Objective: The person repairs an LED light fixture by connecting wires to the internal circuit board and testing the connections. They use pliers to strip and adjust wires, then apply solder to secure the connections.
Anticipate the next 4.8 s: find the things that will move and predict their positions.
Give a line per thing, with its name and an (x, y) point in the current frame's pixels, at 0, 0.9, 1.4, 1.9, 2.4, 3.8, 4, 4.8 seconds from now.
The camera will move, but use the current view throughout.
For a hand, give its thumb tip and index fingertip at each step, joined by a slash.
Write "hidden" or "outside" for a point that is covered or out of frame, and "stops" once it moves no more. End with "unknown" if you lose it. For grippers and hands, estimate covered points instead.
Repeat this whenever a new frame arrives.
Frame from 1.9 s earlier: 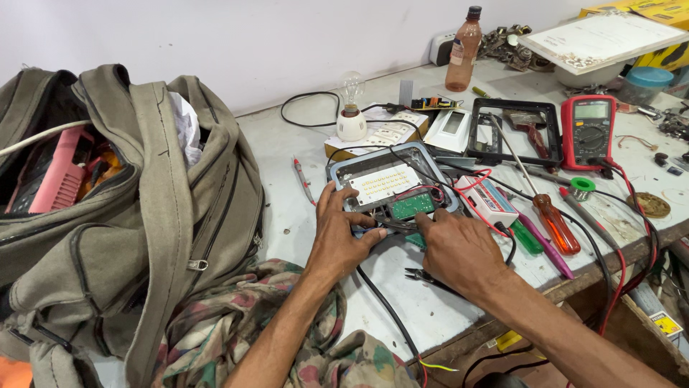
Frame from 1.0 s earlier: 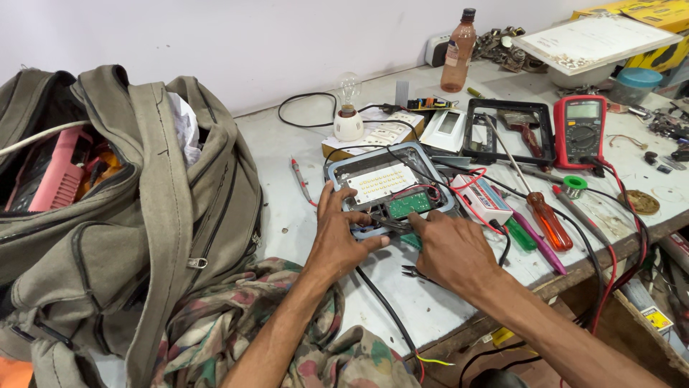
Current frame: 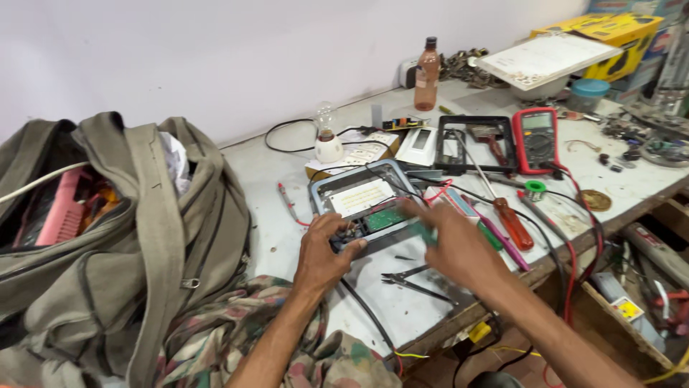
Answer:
green-handled pliers: (422, 230) (385, 241) (375, 258) (373, 254) (371, 255) (385, 253) (387, 255) (504, 207)
left hand: (362, 244)/(350, 230) (336, 241)/(338, 238) (339, 244)/(341, 241) (339, 245)/(341, 243) (341, 245)/(342, 242) (352, 256)/(344, 244) (356, 255)/(343, 235) (348, 256)/(343, 235)
right hand: (437, 251)/(404, 207) (412, 253)/(375, 214) (406, 268)/(366, 225) (401, 268)/(369, 218) (398, 262)/(366, 221) (408, 263)/(384, 231) (407, 273)/(382, 232) (481, 206)/(490, 163)

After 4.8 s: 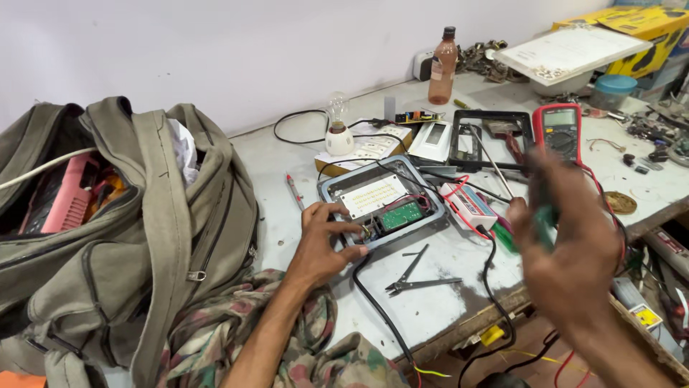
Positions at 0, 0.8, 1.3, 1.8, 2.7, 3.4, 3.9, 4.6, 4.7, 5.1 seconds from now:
green-handled pliers: (541, 210) outside (651, 312) hidden hidden hidden hidden hidden hidden hidden
left hand: (363, 254)/(358, 232) (345, 240)/(341, 237) (347, 238)/(345, 219) (360, 238)/(358, 212) (365, 236)/(364, 211) (364, 235)/(361, 201) (370, 249)/(377, 218) (373, 237)/(377, 223) (375, 235)/(376, 224) (364, 231)/(365, 223)
right hand: (514, 208)/(528, 162) (651, 310)/(671, 282) (633, 319)/(652, 299) (574, 278)/(575, 255) (383, 239)/(384, 230) (388, 235)/(387, 226) (399, 223)/(399, 219) (390, 231)/(386, 223) (388, 230)/(386, 222) (399, 217)/(395, 209)

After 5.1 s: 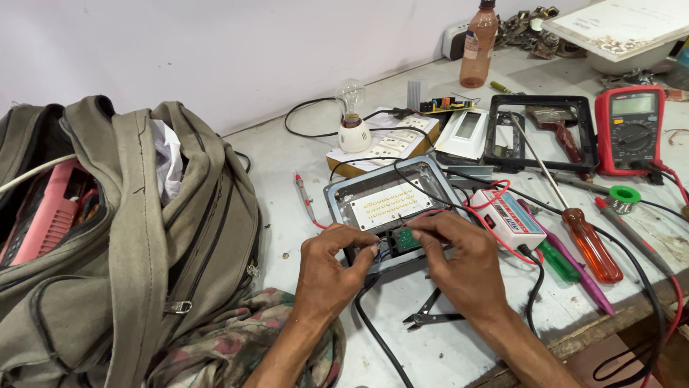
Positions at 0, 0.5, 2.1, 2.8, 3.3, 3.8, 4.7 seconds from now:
round tin of solder flux: hidden hidden hidden hidden (388, 217) (380, 227) (381, 235)
left hand: (372, 251)/(374, 240) (375, 253)/(375, 243) (365, 251)/(357, 222) (355, 243)/(354, 227) (355, 243)/(357, 231) stops
right hand: (416, 236)/(410, 226) (393, 259)/(393, 243) (578, 215)/(588, 193) unknown

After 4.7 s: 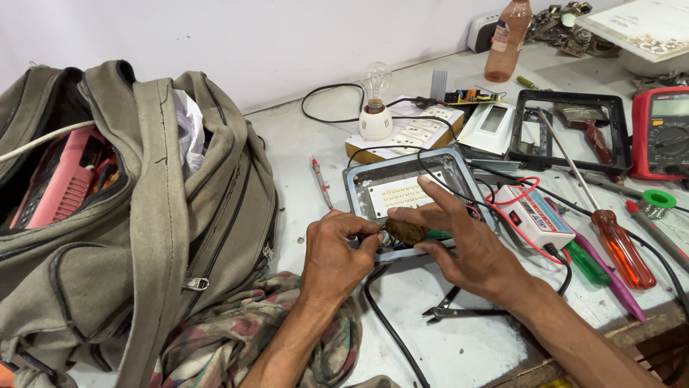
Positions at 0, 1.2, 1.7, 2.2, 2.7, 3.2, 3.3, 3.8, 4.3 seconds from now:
round tin of solder flux: (405, 230) (408, 222) (409, 223) (418, 212) (414, 211) (404, 212) (405, 209) (390, 212) (391, 215)
left hand: (377, 237)/(380, 226) (379, 242)/(383, 233) (380, 244)/(384, 235) (364, 237)/(372, 221) (361, 233)/(355, 223) (363, 236)/(356, 225) (361, 238)/(357, 225) (367, 242)/(350, 215) (363, 243)/(362, 231)
right hand: (417, 250)/(425, 178) (419, 246)/(448, 164) (419, 244)/(448, 164) (424, 233)/(464, 156) (420, 235)/(457, 157) (411, 231)/(441, 158) (413, 229)/(444, 157) (404, 231)/(421, 158) (404, 233)/(420, 159)

